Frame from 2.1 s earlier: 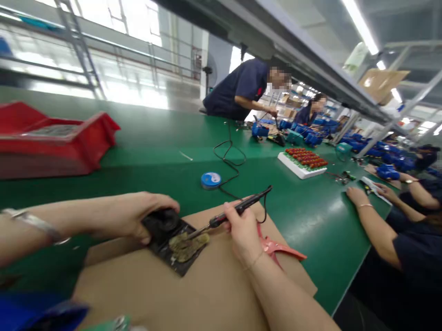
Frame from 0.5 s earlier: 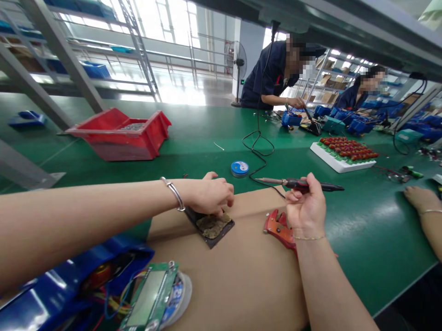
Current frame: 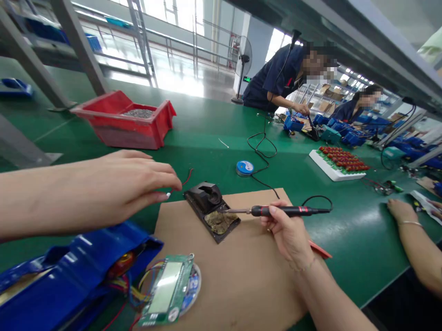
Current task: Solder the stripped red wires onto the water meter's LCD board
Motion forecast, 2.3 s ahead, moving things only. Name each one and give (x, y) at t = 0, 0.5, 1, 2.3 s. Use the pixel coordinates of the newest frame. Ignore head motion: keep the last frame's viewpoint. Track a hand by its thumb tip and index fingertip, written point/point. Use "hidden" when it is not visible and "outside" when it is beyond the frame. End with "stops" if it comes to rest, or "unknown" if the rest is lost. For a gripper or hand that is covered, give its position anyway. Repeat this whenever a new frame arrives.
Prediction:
black and red soldering iron: (275, 211) (264, 219) (270, 235) (301, 268)
right hand: (271, 206)/(275, 205) (257, 217)/(263, 214) (262, 245)/(260, 241) (331, 257)/(301, 254)

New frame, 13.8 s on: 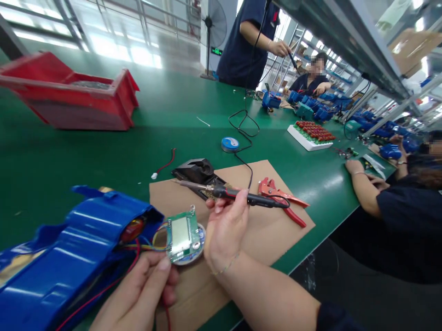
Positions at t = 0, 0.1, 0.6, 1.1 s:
black and red soldering iron: (235, 195) (232, 196) (253, 195) (265, 196)
red and black wire with white connector: (166, 305) (169, 313) (157, 319) outside
left hand: (172, 258)/(168, 272) (175, 259)/(171, 270) (167, 296)/(167, 272) outside
right hand: (246, 190)/(229, 196) (245, 191)/(228, 198) (264, 190)/(247, 199) (278, 190)/(264, 197)

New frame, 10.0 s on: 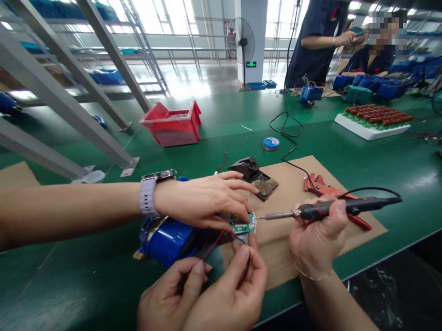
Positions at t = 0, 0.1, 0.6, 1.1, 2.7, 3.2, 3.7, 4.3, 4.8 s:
black and red soldering iron: (328, 209) (329, 209) (332, 210) (335, 211) (331, 204) (324, 199) (324, 203) (297, 217) (306, 223)
red and black wire with white connector: (211, 248) (212, 250) (215, 248) (215, 249) (228, 271) (231, 259) (231, 259) (233, 242) (237, 245)
left hand: (235, 230)/(251, 229) (235, 230)/(252, 229) (232, 229)/(248, 232) (236, 229)/(252, 229) (235, 240)/(233, 248) unknown
right hand: (343, 202)/(323, 204) (345, 201)/(325, 204) (348, 201)/(328, 205) (355, 203)/(330, 204) (345, 191)/(324, 197) (339, 187)/(320, 193) (339, 191)/(317, 198) (302, 211)/(294, 212) (318, 217)/(303, 218)

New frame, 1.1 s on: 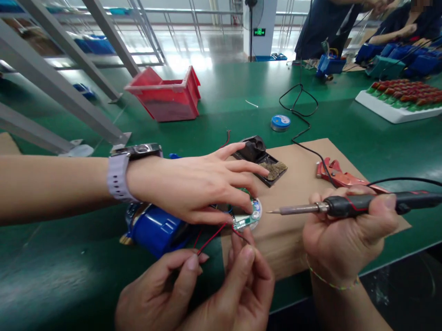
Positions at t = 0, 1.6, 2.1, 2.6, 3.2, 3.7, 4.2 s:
black and red soldering iron: (363, 204) (364, 196) (351, 189) (357, 195) (315, 211) (328, 219) (315, 230)
red and black wire with white connector: (209, 241) (225, 265) (228, 251) (228, 251) (231, 231) (236, 234) (234, 231)
left hand: (235, 219)/(254, 220) (234, 232)/(231, 238) unknown
right hand: (396, 197)/(356, 196) (391, 180)/(352, 187) (380, 175)/(345, 182) (386, 180)/(345, 188) (324, 204)/(310, 204) (350, 214)/(323, 212) (346, 231)/(314, 216)

